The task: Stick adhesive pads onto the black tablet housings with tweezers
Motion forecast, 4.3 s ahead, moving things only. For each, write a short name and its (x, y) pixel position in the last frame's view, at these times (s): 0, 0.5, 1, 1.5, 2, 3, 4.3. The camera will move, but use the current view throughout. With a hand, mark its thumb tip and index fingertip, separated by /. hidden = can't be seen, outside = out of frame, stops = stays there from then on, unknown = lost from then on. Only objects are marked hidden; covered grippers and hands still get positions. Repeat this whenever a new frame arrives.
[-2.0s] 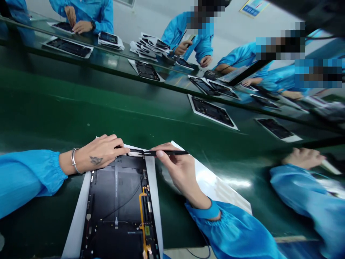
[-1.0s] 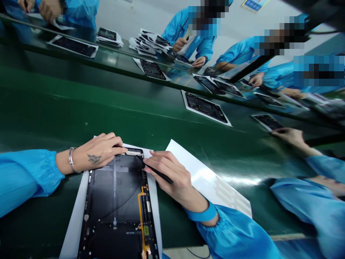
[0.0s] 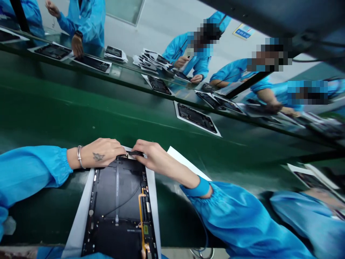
black tweezers: (136, 153) (127, 157) (148, 165) (139, 165) (135, 153) hidden (279, 206)
black tablet housing on white sheet: (120, 209) (121, 210) (120, 208) (119, 209) (120, 209) (66, 75) hidden
black tablet housing on white sheet: (197, 119) (197, 119) (197, 119) (197, 119) (197, 119) (177, 104) hidden
left hand: (118, 156)/(124, 156) (117, 156)/(120, 159) (118, 157)/(124, 158) (118, 155)/(123, 158) (121, 149)/(125, 152) (44, 61)/(41, 68) unknown
right hand: (135, 154)/(132, 158) (136, 155)/(131, 160) (152, 164)/(139, 162) (138, 162)/(127, 162) (130, 153)/(128, 158) (147, 99)/(152, 96) (284, 203)/(252, 192)

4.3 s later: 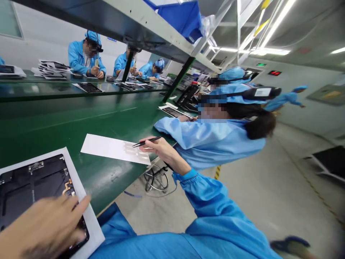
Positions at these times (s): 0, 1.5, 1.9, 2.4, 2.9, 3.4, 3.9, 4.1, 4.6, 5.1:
black tweezers: (147, 142) (143, 134) (83, 143) (69, 153) stops
black tablet housing on white sheet: hidden (66, 223) (67, 222) (81, 224) (81, 226) (81, 225) (79, 226) stops
small white adhesive pad: hidden (129, 139) (68, 160) (60, 170) stops
right hand: (144, 139)/(140, 142) (142, 133)/(141, 137) (77, 141)/(82, 147) (63, 152)/(72, 161) stops

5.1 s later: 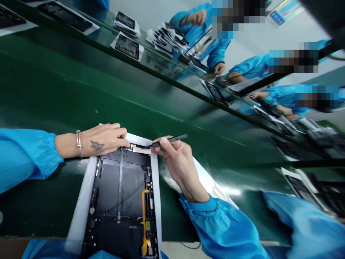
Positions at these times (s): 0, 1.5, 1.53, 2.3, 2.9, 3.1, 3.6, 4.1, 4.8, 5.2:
black tweezers: (164, 142) (165, 141) (165, 141) (176, 149) (178, 155) (184, 154) (171, 161) (159, 134) (151, 131) (152, 131)
left hand: (117, 144)/(125, 147) (114, 144)/(125, 145) (114, 144)/(125, 146) (128, 149)/(129, 146) (142, 155)/(137, 149) (133, 150)/(131, 152) (130, 155)/(131, 159) (121, 142)/(127, 147) stops
right hand: (160, 137)/(156, 147) (160, 136)/(156, 146) (161, 136)/(156, 146) (175, 144)/(166, 149) (174, 154)/(163, 151) (179, 153)/(169, 150) (157, 158)/(151, 157) (154, 129)/(152, 141) (146, 126)/(147, 138) (146, 126)/(149, 139)

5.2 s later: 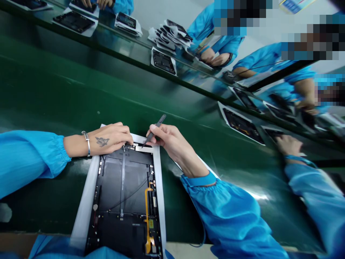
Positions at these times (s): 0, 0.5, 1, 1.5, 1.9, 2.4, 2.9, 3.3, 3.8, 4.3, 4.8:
black tweezers: (154, 130) (154, 130) (154, 131) (153, 131) (156, 130) (159, 142) (156, 144) (156, 145) (174, 141) (176, 142) (172, 141)
right hand: (148, 126)/(151, 138) (147, 126)/(151, 138) (147, 126)/(151, 138) (147, 126)/(150, 138) (148, 125)/(150, 137) (151, 140)/(143, 144) (148, 142)/(141, 145) (148, 143)/(141, 145) (171, 136)/(163, 142) (170, 137)/(162, 142) (166, 138)/(158, 143)

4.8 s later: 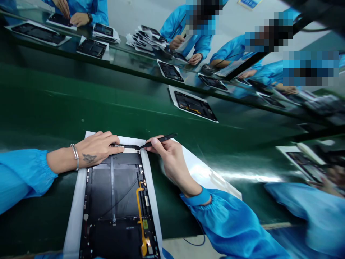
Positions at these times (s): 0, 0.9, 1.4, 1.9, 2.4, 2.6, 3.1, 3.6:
black tweezers: (157, 141) (130, 148) (123, 152) (139, 163) (143, 154) (134, 155) (132, 146) (152, 139)
black tablet housing on white sheet: (115, 202) (110, 212) (109, 212) (110, 208) (109, 213) (108, 216) (110, 220) (116, 214)
left hand: (111, 150)/(122, 150) (111, 150)/(122, 153) (110, 152)/(118, 155) (110, 151)/(119, 154) (109, 149)/(119, 153) (109, 149)/(120, 153) (113, 145)/(119, 146) (109, 140)/(111, 138)
right hand: (151, 139)/(146, 144) (130, 148)/(127, 152) (132, 150)/(128, 154) (145, 157)/(130, 155) (140, 155)/(129, 156) (131, 154)/(124, 155) (126, 147)/(124, 152) (146, 140)/(144, 145)

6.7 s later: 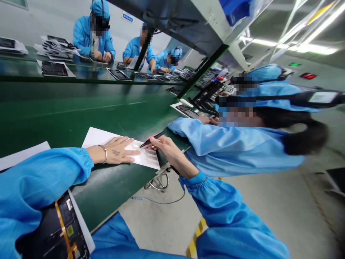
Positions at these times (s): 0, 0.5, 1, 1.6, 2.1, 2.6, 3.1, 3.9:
black tweezers: (151, 140) (149, 138) (151, 134) (62, 141) (62, 145) stops
black tablet housing on white sheet: (51, 227) (51, 227) (51, 227) (44, 236) (52, 231) stops
small white adhesive pad: hidden hidden (134, 143) (47, 164) (54, 167) stops
left hand: (134, 161)/(140, 153) (133, 160)/(140, 155) (132, 161)/(140, 152) (25, 177)/(35, 173) (33, 175)/(45, 174) (34, 175)/(45, 174) (33, 175)/(45, 174) (33, 176)/(48, 171)
right hand: (149, 137)/(147, 141) (146, 137)/(145, 141) (149, 133)/(149, 138) (53, 143)/(64, 149) (52, 146)/(63, 153) (52, 148)/(62, 152) stops

